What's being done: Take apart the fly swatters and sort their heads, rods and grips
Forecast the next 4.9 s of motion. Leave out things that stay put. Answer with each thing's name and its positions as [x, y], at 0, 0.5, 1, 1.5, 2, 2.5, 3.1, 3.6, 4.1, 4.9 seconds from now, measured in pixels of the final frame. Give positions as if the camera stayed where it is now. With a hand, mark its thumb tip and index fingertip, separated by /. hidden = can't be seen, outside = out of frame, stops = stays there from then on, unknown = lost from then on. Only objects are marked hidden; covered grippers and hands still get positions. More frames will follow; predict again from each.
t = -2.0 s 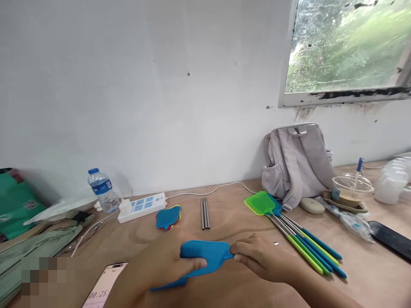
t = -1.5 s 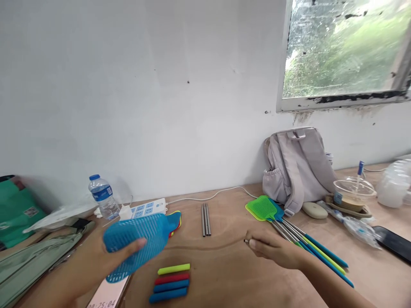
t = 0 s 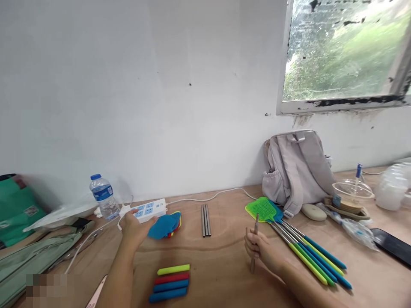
metal swatter rod: [254, 243] [228, 220] [217, 219] [212, 222] stops
green swatter head: [262, 208] [262, 208] [262, 208] [262, 208] [262, 208] [262, 208] [262, 208] [265, 197] [216, 202] [152, 198]
metal swatter rod: hidden hidden hidden hidden hidden hidden hidden [289, 227] [236, 250] [195, 245]
green swatter grip: [317, 265] [317, 265] [317, 265] [317, 265] [317, 265] [317, 265] [300, 247] [307, 249] [291, 259] [232, 294]
left hand: [155, 216]/[139, 211] [224, 298]/[234, 297] [226, 302]/outside [224, 302]/outside unknown
right hand: [247, 233]/[254, 241] [229, 232]/[226, 216] [218, 220]/[214, 214] [213, 219]/[209, 217] [211, 221]/[207, 215] [225, 233]/[219, 226] [293, 246]/[290, 242] [293, 239]/[295, 242] unknown

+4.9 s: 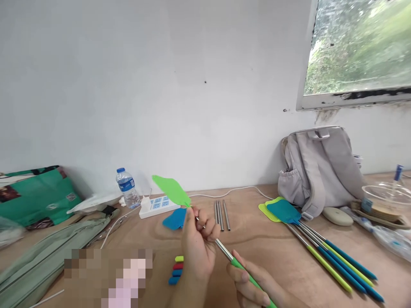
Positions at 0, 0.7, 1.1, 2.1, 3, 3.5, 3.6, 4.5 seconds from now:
green swatter head: [171, 190] [132, 174] [181, 178] [251, 211] [265, 196] [243, 220] [240, 222] [174, 205]
metal swatter rod: [213, 235] [163, 235] [164, 244] [233, 239] [253, 286] [249, 279] [251, 281] [243, 225]
green swatter grip: [253, 282] [223, 257] [219, 258] hidden [221, 257] stops
left hand: [190, 202]/[195, 216] [149, 197]/[151, 206] [179, 202]/[178, 214] [239, 232]/[238, 246] [246, 245]/[241, 267] [239, 245]/[244, 250] [234, 241]/[244, 244] [179, 208]/[176, 207]
right hand: [233, 249]/[240, 281] [233, 251]/[233, 252] [231, 254]/[228, 258] [248, 224]/[250, 241] [276, 199]/[279, 211] [259, 221]/[265, 236] [255, 225]/[263, 241] [242, 229]/[244, 228]

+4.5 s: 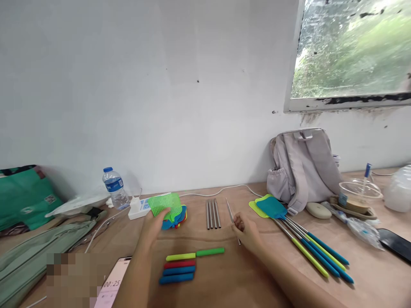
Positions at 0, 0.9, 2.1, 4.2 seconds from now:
green swatter head: [165, 205] [169, 222] [164, 224] [160, 231]
metal swatter rod: [234, 222] [218, 213] stops
blue swatter head: [272, 207] [272, 207] [272, 207] [321, 170]
metal swatter rod: [294, 226] [294, 226] [294, 225] [276, 216]
left hand: [170, 207]/[167, 207] [169, 226]/[164, 223] [173, 229]/[168, 233] [217, 304]/[225, 292]
right hand: [233, 227]/[234, 225] [230, 220]/[230, 222] [299, 236]/[297, 233] [292, 182]/[303, 199]

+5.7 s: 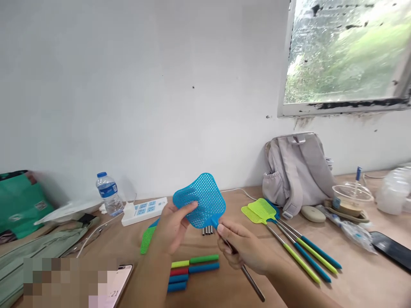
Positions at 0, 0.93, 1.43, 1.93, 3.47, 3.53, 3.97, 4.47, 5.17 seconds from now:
blue swatter head: [200, 201] [107, 193] [151, 215] [169, 218] [174, 213] stops
metal swatter rod: [243, 266] [206, 231] [228, 217] [219, 213] hidden hidden [214, 218] stops
yellow swatter head: [262, 208] [262, 208] [262, 208] [262, 208] [209, 190] [192, 190] [145, 182] [47, 198] [98, 178]
metal swatter rod: [289, 228] [289, 228] [289, 228] [289, 228] [230, 224] [216, 226] [175, 229] [118, 234] [132, 237]
yellow swatter grip: [319, 256] [319, 256] [319, 256] [319, 256] [258, 281] [251, 279] [196, 271] [222, 294] [206, 273]
left hand: [199, 200]/[196, 194] [108, 198]/[89, 199] [147, 208]/[136, 207] [156, 223]/[150, 220] [222, 218]/[222, 217] unknown
right hand: [219, 224]/[223, 238] [207, 236]/[213, 251] [227, 216]/[226, 202] [217, 214]/[212, 207] [238, 237]/[236, 238] [222, 241]/[220, 239] [179, 240]/[189, 257] [212, 261]/[214, 277] [218, 274]/[220, 275]

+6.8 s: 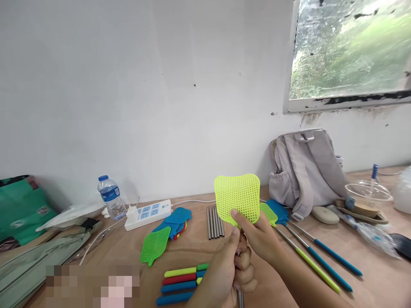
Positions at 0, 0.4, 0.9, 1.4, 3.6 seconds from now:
yellow swatter head: [237, 198] [244, 198] [343, 166] [257, 182] [160, 234]
metal swatter rod: [240, 287] [245, 259] [272, 265] hidden [225, 222]
left hand: [239, 227]/[240, 251] [242, 232]/[243, 261] [272, 261]/[266, 288] [256, 263]/[252, 284] [160, 224]/[151, 223]
right hand: [232, 211]/[238, 226] [241, 206]/[238, 217] [308, 174]/[312, 184] [258, 191]/[262, 202] [231, 223]/[228, 218]

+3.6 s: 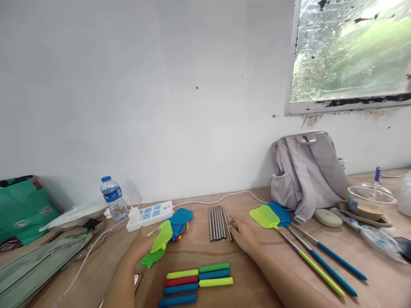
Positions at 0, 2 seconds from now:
yellow swatter head with rod: [265, 216] [322, 207]
yellow swatter grip: [324, 275] outside
left hand: [162, 225]/[153, 224] outside
right hand: [233, 225]/[230, 219] [301, 213]/[317, 233]

